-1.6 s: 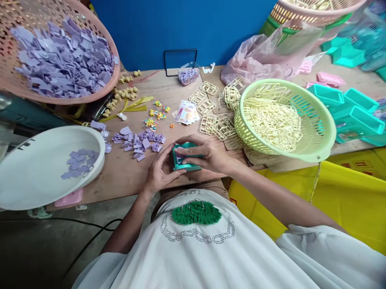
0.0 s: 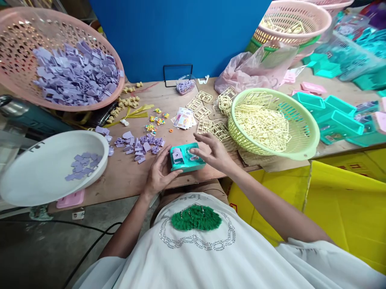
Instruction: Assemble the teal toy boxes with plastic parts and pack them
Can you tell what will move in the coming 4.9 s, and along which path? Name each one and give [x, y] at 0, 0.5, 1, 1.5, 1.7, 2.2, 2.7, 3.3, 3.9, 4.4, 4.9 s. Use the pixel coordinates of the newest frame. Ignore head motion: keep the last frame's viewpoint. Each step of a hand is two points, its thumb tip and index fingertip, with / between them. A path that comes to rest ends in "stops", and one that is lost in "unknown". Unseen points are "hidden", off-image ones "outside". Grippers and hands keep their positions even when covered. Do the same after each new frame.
teal toy box: [188, 157] [192, 166] [193, 167] [191, 163] [192, 160] [191, 157] [195, 160] [190, 159] [188, 159] [187, 159] [191, 168]
purple plastic door piece: [177, 155] [184, 169] [185, 166] [183, 161] [184, 157] [197, 167] [202, 171] [191, 169] [185, 169] [184, 169] [183, 163]
left hand: [181, 169]/[171, 146] [185, 172]/[176, 153] [181, 166]/[178, 153] [178, 161]/[178, 150] [177, 158]/[175, 148] [192, 172]/[189, 164] [197, 176]/[200, 168] [186, 169]/[189, 167] [181, 168]/[180, 168] [183, 168]/[175, 166] [185, 158]/[183, 157]
right hand: [186, 152]/[187, 134] [187, 171]/[199, 140] [187, 168]/[200, 144] [183, 162]/[196, 142] [187, 159]/[191, 139] [195, 174]/[193, 164] [202, 178]/[201, 166] [193, 177]/[187, 165] [189, 173]/[183, 165] [184, 173]/[180, 168] [186, 171]/[183, 149]

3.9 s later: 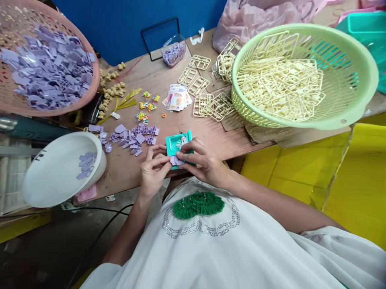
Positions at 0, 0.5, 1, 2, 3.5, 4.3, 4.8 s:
teal toy box: [179, 149] [178, 149] [183, 158] [179, 156] [182, 158] [180, 159] [178, 155]
purple plastic door piece: [176, 161] [176, 160] [175, 153] [167, 153] hidden hidden [168, 150]
left hand: [174, 159]/[173, 159] [173, 160]/[168, 157] [173, 149]/[175, 147] [164, 140]/[173, 149] [174, 144]/[174, 152] [184, 168]/[178, 147] [186, 164]/[173, 137]
right hand: [179, 166]/[172, 157] [176, 165]/[171, 160] [178, 162]/[174, 138] [175, 160]/[160, 153] [177, 162]/[172, 162] [167, 158]/[166, 163] [173, 157]/[164, 151]

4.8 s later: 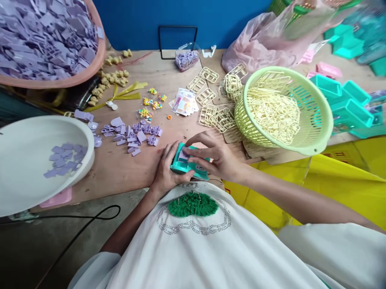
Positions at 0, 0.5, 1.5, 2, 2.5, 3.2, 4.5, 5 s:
teal toy box: [190, 161] [196, 157] [202, 159] [199, 157] [194, 155] [188, 153] [190, 150] [184, 146]
purple plastic door piece: [184, 155] [186, 154] [213, 173] [203, 171] [190, 167] [181, 163] [181, 144] [175, 143]
left hand: [194, 170]/[182, 140] [200, 170]/[177, 146] [213, 181]/[212, 169] [202, 174]/[202, 170] [190, 170]/[189, 167] [184, 168]/[180, 163] [178, 138]/[182, 136] [169, 135]/[172, 134]
right hand: [189, 163]/[178, 155] [202, 162]/[197, 146] [212, 177]/[213, 169] [207, 178]/[205, 167] [196, 174]/[192, 163] [186, 169]/[181, 160] [200, 52]/[196, 44] [179, 52]/[184, 45]

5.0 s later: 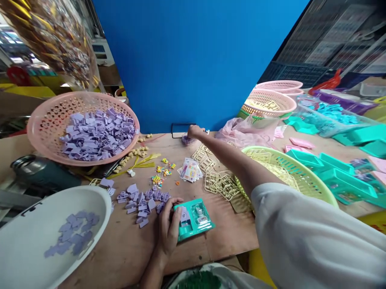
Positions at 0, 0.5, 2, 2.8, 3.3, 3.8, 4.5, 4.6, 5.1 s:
teal toy box: [193, 219] [194, 222] [196, 223] [198, 224] [196, 222] [196, 223] [197, 232] [188, 228] [191, 224]
purple plastic door piece: [184, 215] [185, 218] [188, 221] [186, 222] [185, 222] [187, 224] [194, 247] [192, 246] [185, 244]
left hand: [179, 206]/[181, 203] [181, 207]/[185, 208] [206, 232]/[183, 210] [205, 232]/[184, 211] [207, 234]/[184, 211] [204, 232]/[185, 211] [203, 254]/[191, 227] [192, 241]/[187, 227] [178, 201]/[169, 186]

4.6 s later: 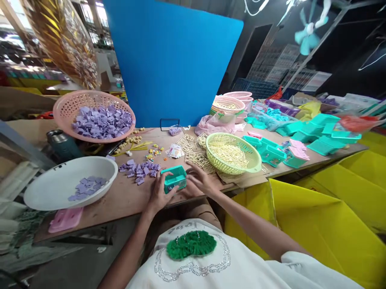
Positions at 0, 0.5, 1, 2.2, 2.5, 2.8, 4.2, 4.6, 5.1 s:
printed sticker packet: [175, 151] [173, 150] [177, 139] hidden hidden hidden hidden hidden hidden
cream plastic parts frame: hidden hidden hidden [190, 143] [194, 146] [203, 143] [182, 134] stops
left hand: [176, 185]/[173, 176] [166, 161]/[160, 154] unknown
right hand: [184, 173]/[182, 165] [171, 147]/[173, 145] [177, 141]/[181, 145] [198, 144]/[195, 138] [222, 154]/[224, 151] [217, 150]/[223, 152] [217, 100]/[219, 99] [219, 103]/[220, 102] [230, 93]/[232, 94]

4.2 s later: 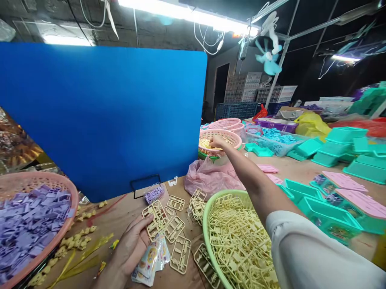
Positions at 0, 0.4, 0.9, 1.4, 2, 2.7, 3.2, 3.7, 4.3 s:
cream plastic parts frame: [156, 219] [160, 216] [157, 219] [171, 245] outside outside outside outside outside
cream plastic parts frame: hidden hidden hidden [198, 209] outside outside outside outside outside
left hand: [155, 216]/[155, 202] [161, 218]/[158, 200] [156, 220]/[155, 202] [153, 252]/[167, 230] outside outside outside outside outside
right hand: [201, 141]/[203, 138] [205, 144]/[207, 142] [215, 130]/[218, 131] [193, 209]/[202, 206] outside outside outside outside outside

